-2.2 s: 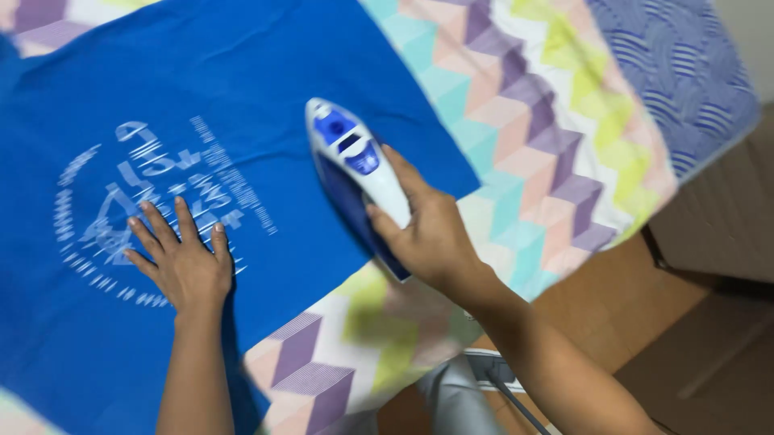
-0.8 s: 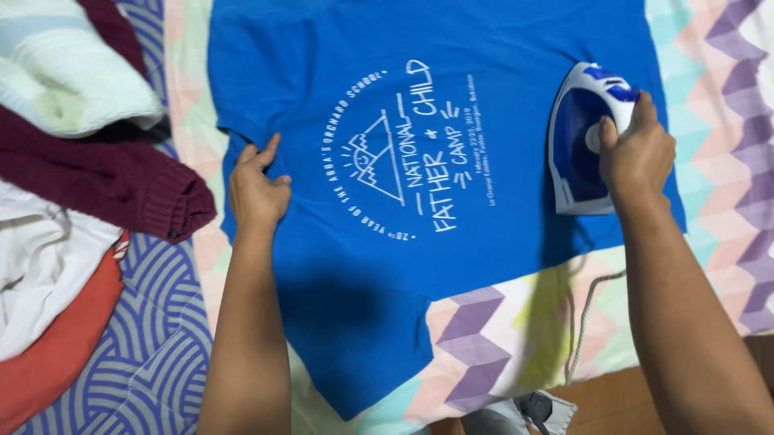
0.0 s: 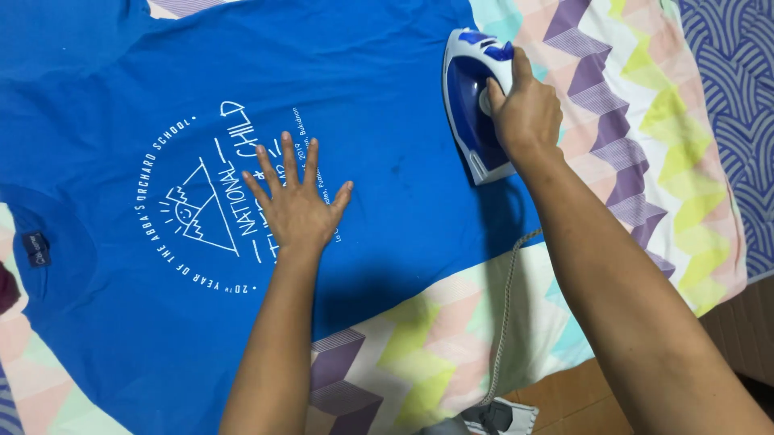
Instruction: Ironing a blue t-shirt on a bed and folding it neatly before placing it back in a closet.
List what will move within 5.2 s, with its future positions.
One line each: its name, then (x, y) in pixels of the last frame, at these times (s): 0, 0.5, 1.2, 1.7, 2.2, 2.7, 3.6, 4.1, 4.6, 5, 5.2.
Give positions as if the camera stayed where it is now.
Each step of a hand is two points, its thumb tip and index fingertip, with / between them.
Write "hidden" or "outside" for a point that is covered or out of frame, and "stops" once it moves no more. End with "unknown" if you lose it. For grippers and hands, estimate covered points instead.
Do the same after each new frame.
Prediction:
white and blue steam iron: (481, 103) (326, 259) (176, 296) (154, 283) (101, 288) (231, 226) (415, 142) (444, 131) (454, 214) (202, 245) (176, 216)
blue printed t-shirt: (260, 181) (260, 181) (235, 309) (251, 317) (261, 311) (289, 293) (293, 294) (293, 294) (293, 294) (324, 305) (299, 317)
left hand: (351, 188)/(314, 142) (163, 227)/(105, 199) (80, 302)/(40, 304) (40, 271)/(66, 244) (89, 287)/outside (74, 284)/outside (346, 192)/(322, 150) (317, 174)/(285, 136) (123, 230)/(75, 202) (89, 188)/(45, 191) (123, 180)/(57, 160)
right hand: (492, 86)/(520, 47) (328, 256)/(334, 204) (174, 300)/(173, 240) (146, 300)/(144, 226) (102, 286)/(87, 223) (227, 222)/(242, 165) (416, 120)/(442, 79) (446, 109)/(470, 69) (450, 201)/(486, 159) (200, 240)/(204, 183) (162, 210)/(172, 155)

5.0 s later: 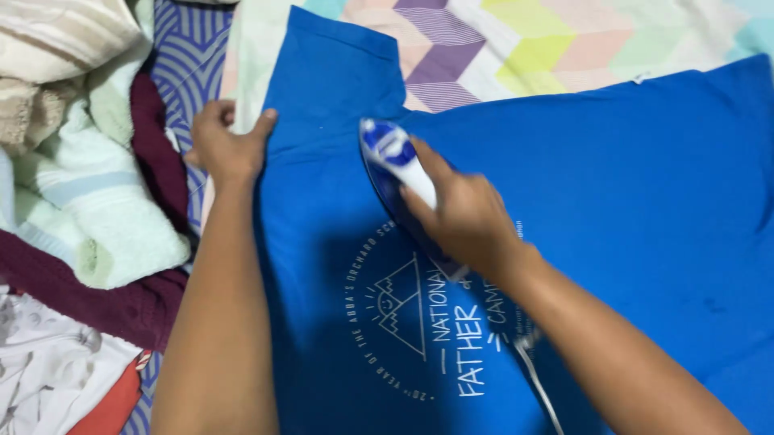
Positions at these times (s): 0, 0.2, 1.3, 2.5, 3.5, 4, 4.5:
white and blue steam iron: (406, 193) (381, 161) (355, 183) (442, 177) (707, 194) outside outside
blue printed t-shirt: (496, 284) (492, 290) (479, 304) (557, 184) (557, 184) (557, 184) (531, 188)
left hand: (270, 118)/(230, 114) (306, 116)/(262, 85) (256, 173)/(249, 183) (368, 197)/(362, 146) (628, 213)/(623, 162) (511, 282)/(510, 243) (361, 398)/(383, 326)
right hand: (410, 188)/(423, 131) (371, 151)/(390, 98) (341, 181)/(331, 114) (444, 166)/(464, 111) (740, 190)/outside outside (720, 270)/(713, 231)

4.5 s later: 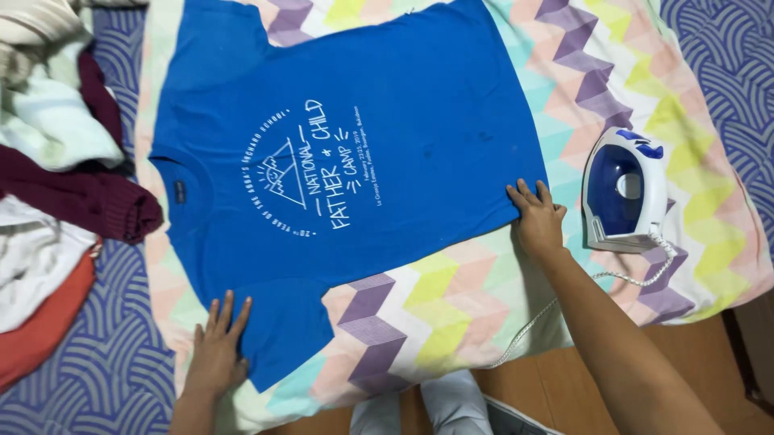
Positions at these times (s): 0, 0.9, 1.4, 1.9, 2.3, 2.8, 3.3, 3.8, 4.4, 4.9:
blue printed t-shirt: (339, 163) (297, 234) (357, 321) (354, 125) (350, 151) (370, 180) (350, 173) (362, 177) (364, 177) (362, 209)
left hand: (236, 358)/(250, 294) outside outside (169, 144)/(137, 125) (242, 322)/(222, 340) (233, 366)/(208, 358) (130, 238)/(139, 245) (209, 302)/(191, 298) (183, 295)/(179, 297) (205, 324)/(186, 326)
right hand: (523, 214)/(508, 184) (745, 140)/(729, 86) outside (534, 99)/(558, 70) (513, 209)/(520, 235) (560, 266)/(580, 261) (563, 161)/(554, 166) (539, 213)/(554, 212) (564, 226)/(581, 225) (517, 243)/(528, 217)

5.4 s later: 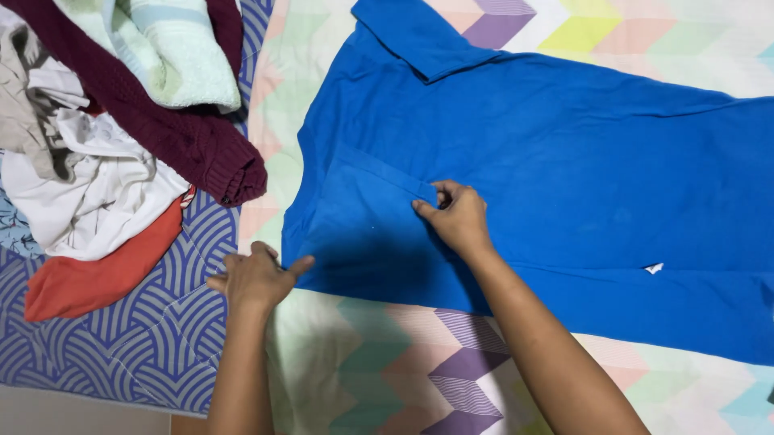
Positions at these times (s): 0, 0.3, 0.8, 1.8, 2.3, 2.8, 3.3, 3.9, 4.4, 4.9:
blue printed t-shirt: (520, 193) (529, 187) (516, 185) (456, 168) (515, 179) (536, 209) (519, 216) (506, 224) (517, 216) (515, 201)
left hand: (312, 264)/(271, 261) (341, 188)/(317, 181) (288, 223)/(305, 220) (322, 11)/outside (349, 126)/(318, 75) (367, 251)/(351, 232) (320, 155)/(291, 149) (280, 186)/(243, 147) (298, 219)/(306, 197) (275, 104)/(267, 114)
right hand: (413, 205)/(432, 199) (420, 200)/(431, 193) (433, 247)/(421, 233) (695, 84)/(707, 79) outside (717, 274)/(725, 253) (393, 252)/(403, 247) (394, 253)/(394, 258) (390, 247)/(390, 260) (476, 209)/(482, 201)

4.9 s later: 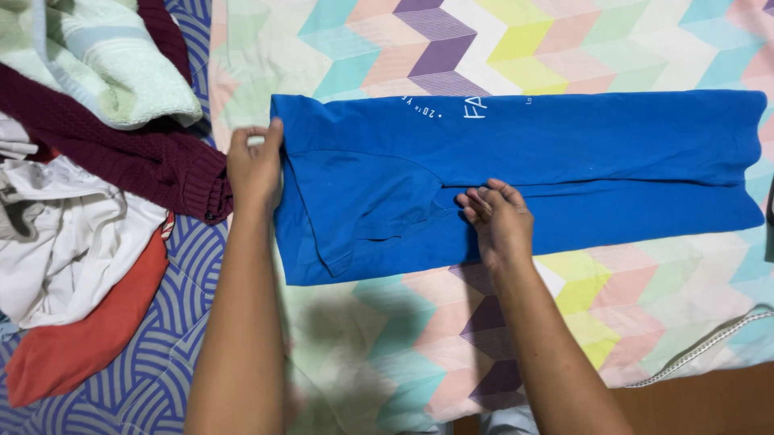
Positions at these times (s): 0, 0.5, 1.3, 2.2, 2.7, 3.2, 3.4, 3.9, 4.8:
white and blue steam iron: (769, 230) (769, 230) (769, 230) (769, 230) (769, 230) outside outside (495, 193) (470, 213)
blue printed t-shirt: (514, 179) (494, 175) (488, 140) (507, 146) (532, 117) (532, 117) (532, 117) (515, 166) (506, 219)
left hand: (279, 125)/(272, 136) (283, 90)/(237, 82) (503, 142)/(510, 107) (540, 156)/(531, 128) (727, 140)/(730, 87) (703, 89)/(704, 50) (580, 76)/(585, 38) (320, 227)/(289, 230) (346, 274)/(299, 265)
right hand: (483, 188)/(487, 180) (492, 173)/(493, 159) (735, 100)/(746, 93) (747, 73)/outside outside outside outside (529, 217)/(548, 143) (473, 231)/(482, 164)

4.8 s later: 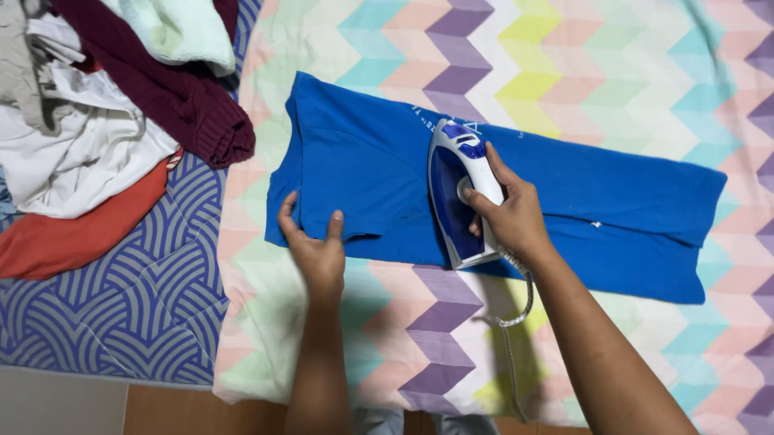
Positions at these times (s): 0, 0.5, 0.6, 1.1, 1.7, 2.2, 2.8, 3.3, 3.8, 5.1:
white and blue steam iron: (466, 193) (398, 187) (376, 185) (406, 149) (359, 134) (354, 135) (528, 157) (607, 173) (713, 200) outside
blue printed t-shirt: (496, 199) (484, 192) (485, 192) (482, 186) (487, 189) (485, 192) (485, 184) (485, 184) (485, 184) (512, 176)
left hand: (342, 211)/(302, 192) (335, 228)/(312, 204) (335, 228)/(304, 200) (332, 231)/(302, 202) (303, 75)/(276, 65) (313, 103)/(265, 45) (345, 112)/(310, 69) (455, 150)/(449, 112) (456, 138)/(442, 99) (645, 229)/(650, 216)
right hand: (464, 193)/(487, 139) (400, 184)/(398, 127) (376, 182)/(367, 127) (406, 150)/(397, 103) (361, 146)/(351, 94) (349, 149)/(350, 96) (531, 147)/(571, 115) (620, 169)/(668, 139) (719, 198)/outside (736, 214)/(736, 206)

